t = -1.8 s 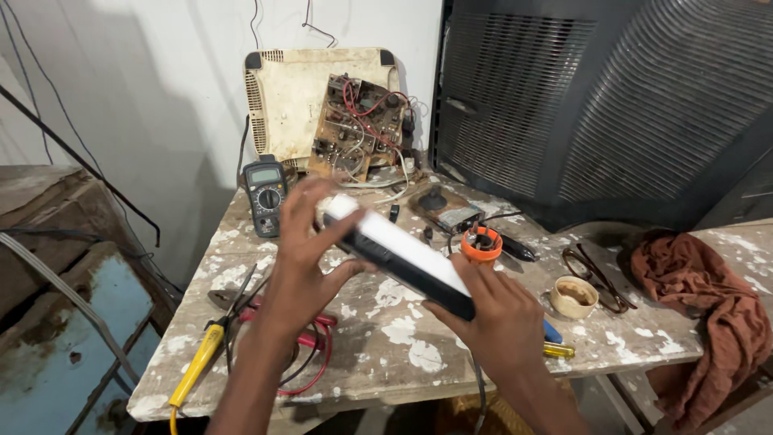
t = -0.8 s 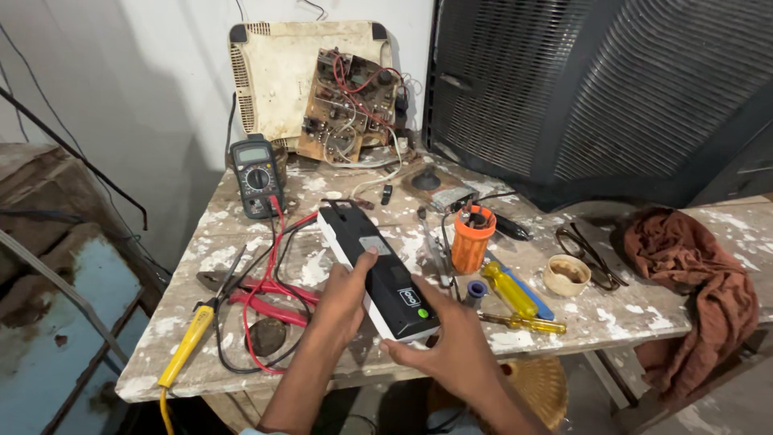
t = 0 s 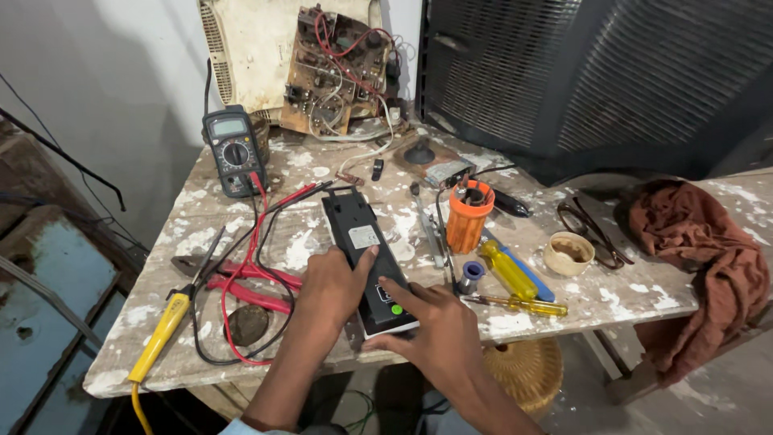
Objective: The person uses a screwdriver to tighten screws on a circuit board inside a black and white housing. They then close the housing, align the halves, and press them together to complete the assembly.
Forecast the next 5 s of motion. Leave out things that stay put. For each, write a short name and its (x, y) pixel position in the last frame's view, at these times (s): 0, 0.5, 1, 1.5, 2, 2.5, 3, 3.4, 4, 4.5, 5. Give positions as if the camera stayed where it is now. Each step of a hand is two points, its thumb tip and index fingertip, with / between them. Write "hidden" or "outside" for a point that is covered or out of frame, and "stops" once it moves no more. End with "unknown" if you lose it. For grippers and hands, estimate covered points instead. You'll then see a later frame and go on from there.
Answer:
small cream plastic cup: (569, 254) (569, 254) (569, 254) (569, 254) (569, 254) (569, 254) (567, 256) (563, 258) (548, 271) (539, 272) (531, 266)
left hand: (374, 248)/(343, 269) (361, 247)/(344, 271) (355, 248)/(344, 268) (358, 261)/(336, 274) (454, 284)/(446, 272) (511, 311)/(515, 286) (485, 351)/(496, 314) (526, 324)/(518, 288) (527, 327)/(526, 254) (520, 321)/(519, 261) (484, 308)/(505, 259)
right hand: (369, 351)/(386, 280) (377, 354)/(387, 287) (378, 352)/(382, 288) (378, 342)/(384, 287) (515, 291)/(515, 274) (579, 277)/(582, 262) (567, 289)/(569, 272) (567, 303)/(569, 283) (557, 320)/(558, 301) (544, 300)/(545, 280) (534, 299)/(532, 279)

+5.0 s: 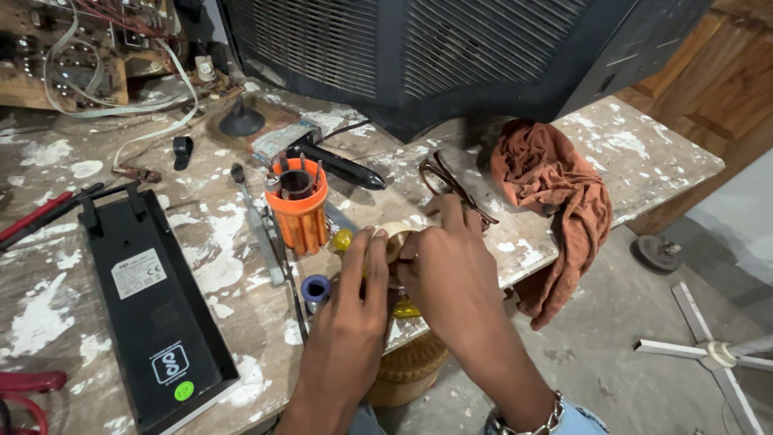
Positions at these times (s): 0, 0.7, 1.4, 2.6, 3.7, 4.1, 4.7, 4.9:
small cream plastic cup: (399, 244) (395, 244) (415, 234) (424, 237) (433, 232) stops
large yellow-handled screwdriver: (343, 240) (343, 240) (343, 240) (351, 246) (300, 212) (249, 221) (130, 255) (94, 267)
left hand: (361, 297)/(373, 238) (361, 299)/(372, 235) (401, 283)/(380, 240) (381, 295)/(385, 287) (254, 214)/(245, 163) (181, 221)/(161, 180) (62, 257)/(52, 219) (29, 272)/(22, 228)
right hand: (412, 273)/(407, 252) (415, 267)/(406, 257) (436, 233)/(426, 228) (431, 222)/(435, 216) (400, 235)/(401, 231) (408, 224)/(411, 217) (376, 208)/(372, 201) (350, 213)/(350, 208)

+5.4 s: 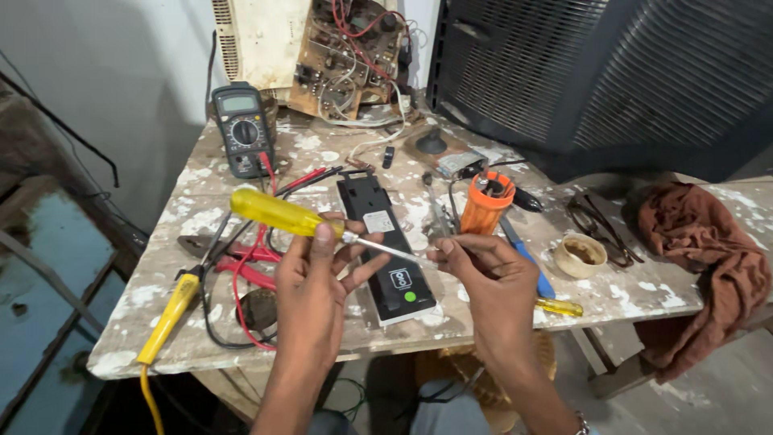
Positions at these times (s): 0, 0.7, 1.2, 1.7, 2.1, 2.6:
large yellow-handled screwdriver: (308, 224) (353, 232) (360, 223) (372, 240) (375, 241) (378, 242)
tiny metal screw: (431, 253) (431, 276) (424, 288) stops
left hand: (321, 227)/(345, 223) (358, 241)/(378, 244) (371, 244)/(374, 257) (403, 285)/(370, 266) (404, 282)/(373, 261) (408, 284)/(377, 261)
right hand: (451, 246)/(447, 240) (438, 282)/(436, 273) (432, 295)/(429, 284) stops

